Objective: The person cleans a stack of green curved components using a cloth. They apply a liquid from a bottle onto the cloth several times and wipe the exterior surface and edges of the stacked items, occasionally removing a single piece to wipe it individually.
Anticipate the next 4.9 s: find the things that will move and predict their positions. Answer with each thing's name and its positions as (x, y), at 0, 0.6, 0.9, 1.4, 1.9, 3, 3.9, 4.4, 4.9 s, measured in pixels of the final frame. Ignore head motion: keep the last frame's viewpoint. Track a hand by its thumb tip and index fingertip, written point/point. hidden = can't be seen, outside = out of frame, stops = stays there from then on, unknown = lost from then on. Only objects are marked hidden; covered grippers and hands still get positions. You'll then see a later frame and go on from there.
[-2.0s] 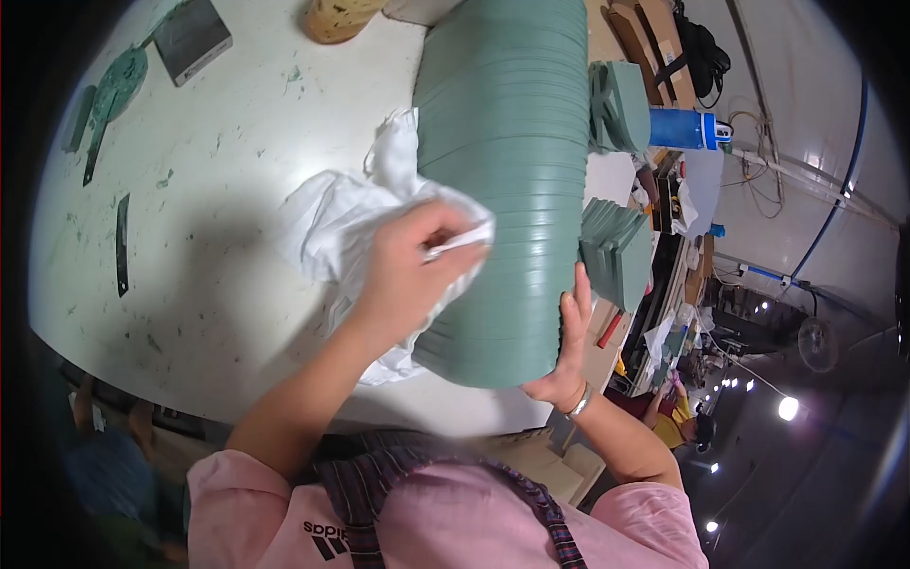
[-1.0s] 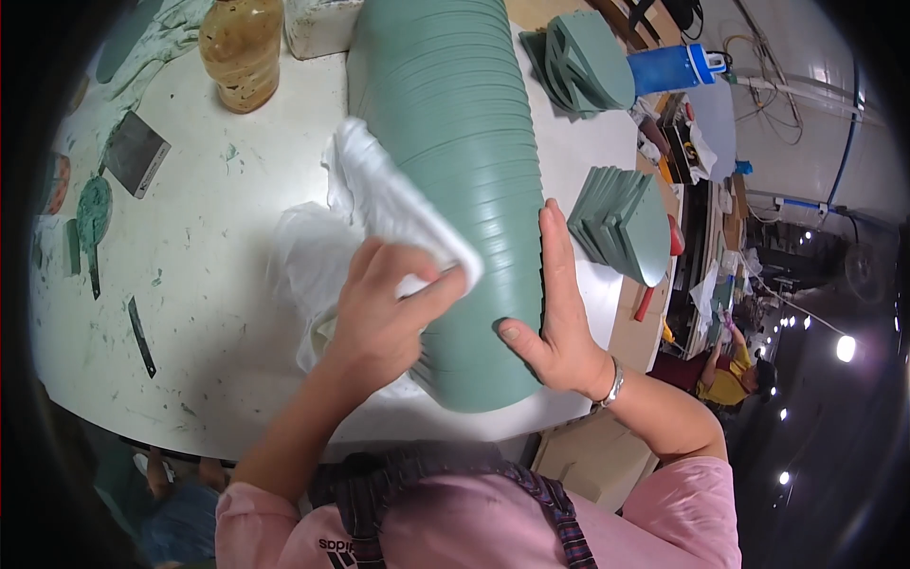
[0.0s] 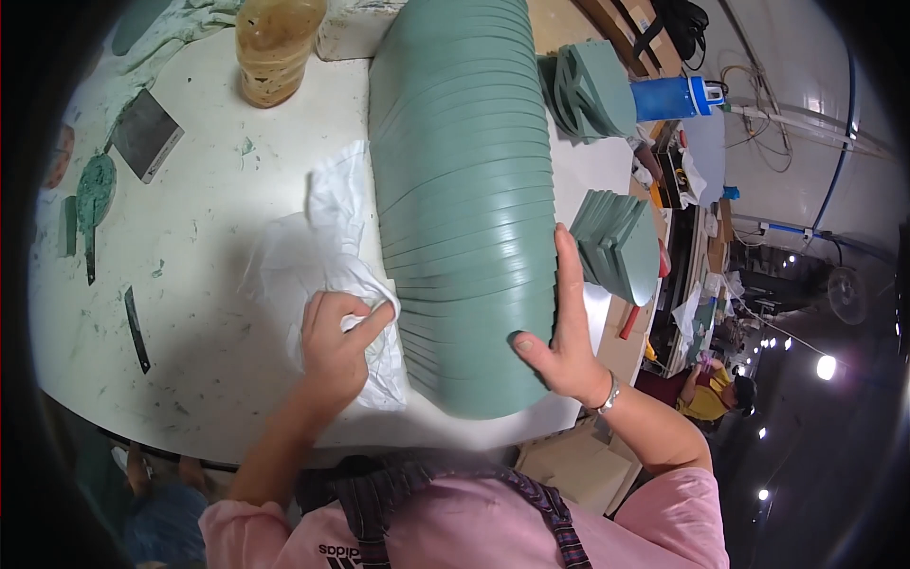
white cloth: (330, 259) (345, 262) (351, 267) (323, 369) (274, 334) (239, 314) (209, 320) (309, 262) (315, 258)
amber plastic bottle: (274, 47) (274, 47) (274, 47) (274, 47) (274, 47) (250, 105) (263, 33) (226, 68) (226, 68)
left hand: (375, 325)/(395, 304) (416, 314)/(451, 285) (425, 325)/(455, 309) (265, 342)/(299, 286) (225, 325)/(239, 287) (175, 284)/(176, 243) (156, 320)/(147, 257) (392, 279)/(414, 217) (385, 281)/(408, 232)
right hand: (505, 338)/(564, 231) (544, 242)/(535, 206) (542, 239)/(537, 207) (337, 290)/(283, 238) (276, 112)/(325, 52) (260, 128)/(216, 116) (248, 70)/outside (525, 225)/(566, 154) (525, 230)/(558, 160)

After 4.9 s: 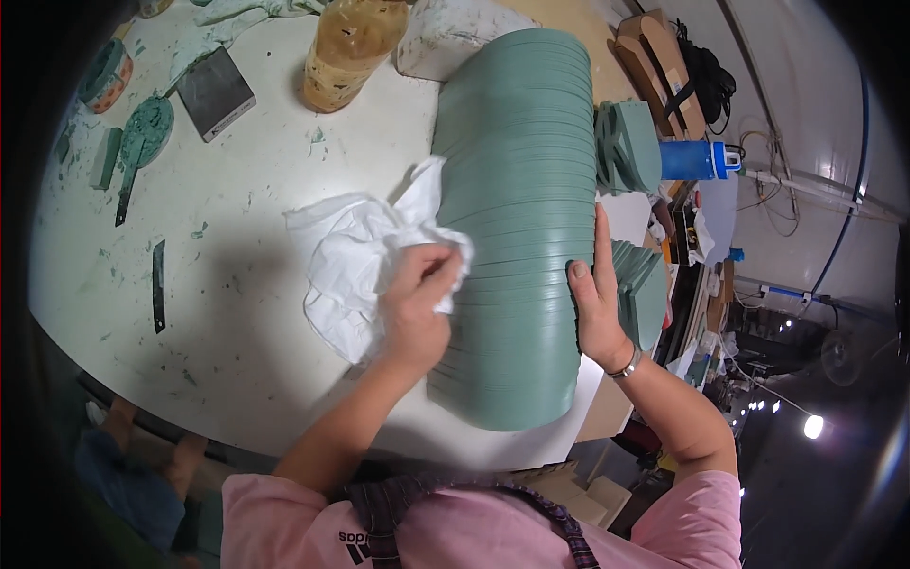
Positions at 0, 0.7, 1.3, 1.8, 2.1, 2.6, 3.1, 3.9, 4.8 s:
white cloth: (370, 256) (398, 245) (422, 256) (376, 272) (380, 265) (375, 275) (387, 284) (368, 307) (373, 339)
long stack of green curved pieces: (515, 220) (515, 220) (515, 220) (515, 220) (515, 220) (515, 220) (515, 220) (515, 220) (514, 284)
left hand: (431, 291)/(464, 250) (480, 271)/(497, 242) (502, 291)/(521, 269) (455, 307)/(477, 277) (449, 309)/(480, 274) (435, 326)/(461, 298) (460, 338)/(496, 313) (420, 365)/(441, 335) (423, 393)/(448, 363)
right hand: (568, 264)/(600, 208) (612, 253)/(620, 209) (611, 257)/(618, 216) (572, 254)/(603, 200) (576, 253)/(605, 200) (575, 254)/(603, 199) (580, 250)/(600, 199) (585, 242)/(604, 195) (504, 410)/(548, 333)

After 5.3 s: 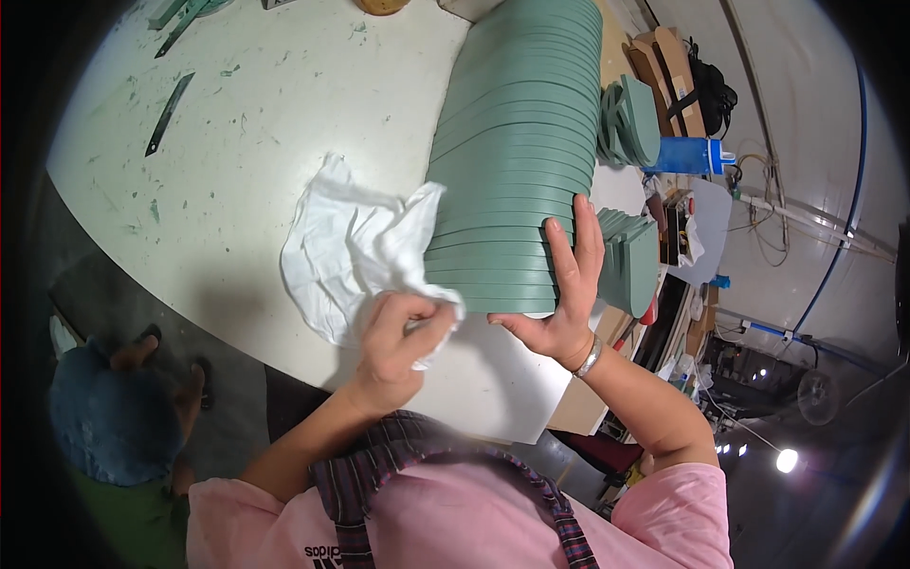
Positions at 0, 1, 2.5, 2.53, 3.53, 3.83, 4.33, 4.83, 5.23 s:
white cloth: (360, 249) (357, 254) (362, 251) (362, 252) (380, 226) (390, 222) (364, 232) (368, 250) (385, 252)
left hand: (433, 334)/(457, 301) (432, 343)/(455, 314) (462, 318)/(457, 302) (458, 318)/(453, 302) (491, 295)/(483, 281) (493, 297)/(484, 282) (444, 299)/(435, 287) (462, 308)/(454, 294) (463, 316)/(483, 271)

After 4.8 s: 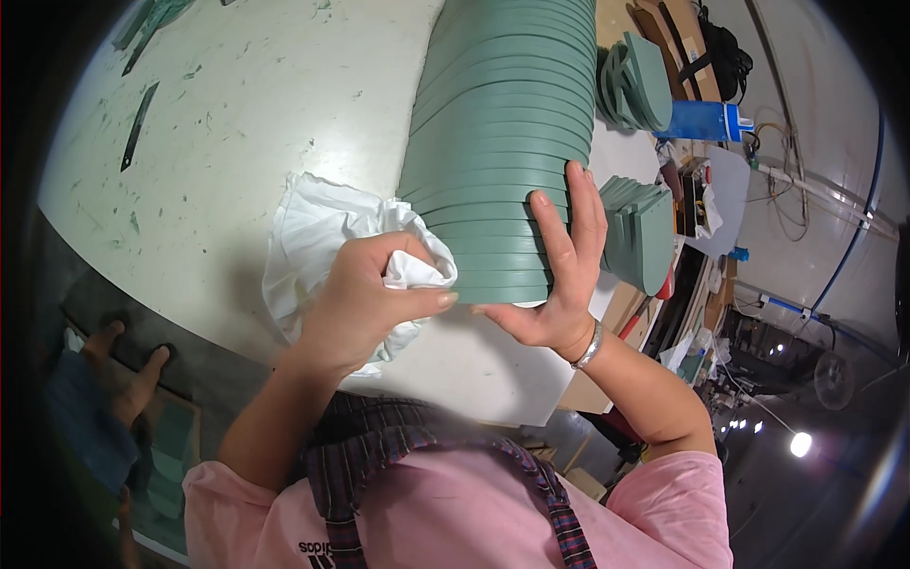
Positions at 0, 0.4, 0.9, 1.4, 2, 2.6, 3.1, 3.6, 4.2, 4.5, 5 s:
white cloth: (338, 239) (356, 239) (318, 246) (322, 169) (315, 124) outside outside (395, 49) (363, 34) (364, 17) (304, 23)
long stack of green curved pieces: (500, 131) (497, 123) (505, 105) (509, 89) (506, 86) (506, 98) (498, 110) (497, 103) (514, 68) stops
left hand: (443, 295)/(434, 280) (445, 304)/(463, 254) (368, 278)/(373, 231) (285, 123)/(290, 96) (360, 88)/(383, 38) outside (469, 24)/(497, 1) (391, 9)/(409, 5) (294, 51)/(327, 6) (287, 27)/(318, 7) outside
right hand: (472, 303)/(534, 191) (475, 303)/(535, 191) (471, 300)/(528, 197) (462, 303)/(513, 205) (478, 301)/(547, 186) outside outside outside outside outside outside

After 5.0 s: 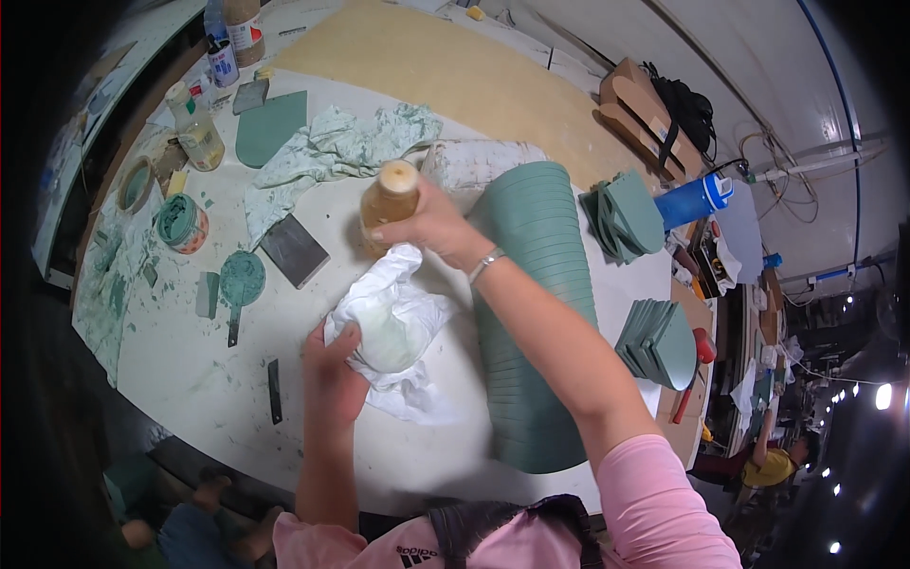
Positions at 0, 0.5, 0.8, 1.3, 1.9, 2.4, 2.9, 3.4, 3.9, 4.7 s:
white cloth: (391, 330) (335, 321) (344, 324) (349, 317) (337, 310) (365, 303) (433, 241) (439, 236) (439, 234) (457, 212)
amber plastic bottle: (388, 206) (357, 229) (403, 206) (416, 190) (380, 202) (373, 186) stops
left hand: (336, 309)/(361, 293) (281, 297)/(300, 275) (295, 297)/(315, 278) (294, 291)/(309, 278) (296, 297)/(305, 282) (324, 300)/(343, 281) (500, 254)/(498, 232) (491, 253)/(498, 236) (477, 266)/(497, 247) (482, 253)/(504, 246)
right hand: (378, 239)/(385, 168) (361, 259)/(361, 201) (392, 228)/(373, 202) (396, 211)/(381, 195) (374, 218)/(367, 188) (375, 204)/(408, 143) (536, 196)/(546, 170) stops

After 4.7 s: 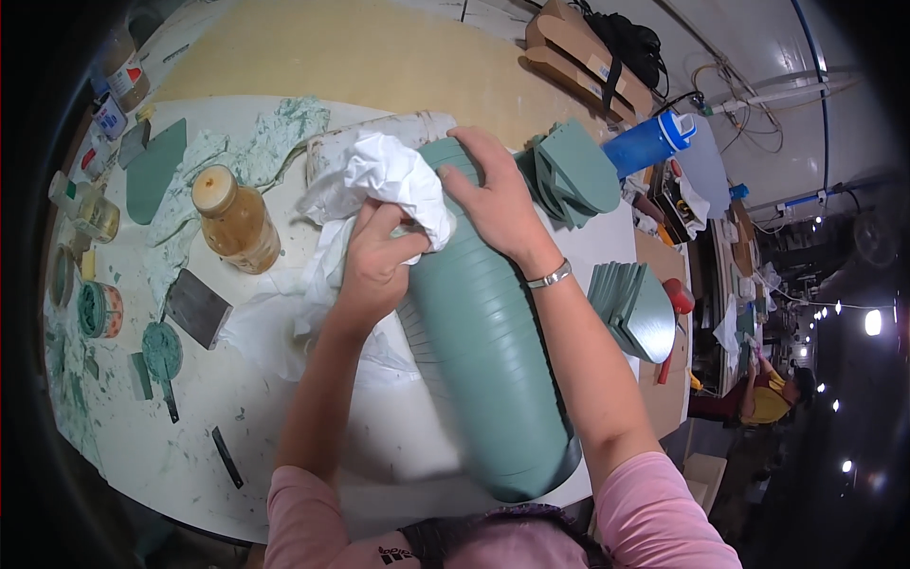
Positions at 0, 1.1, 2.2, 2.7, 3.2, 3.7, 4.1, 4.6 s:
white cloth: (355, 220) (340, 314) (364, 318) (366, 313) (334, 289) (353, 227) (341, 240) (342, 231)
left hand: (395, 262)/(419, 249) (408, 325)/(416, 315) (438, 349)/(456, 331) (442, 335)/(459, 316) (391, 271)/(395, 234) (410, 271)/(437, 243) (409, 261)/(430, 247) (402, 257)/(422, 244)

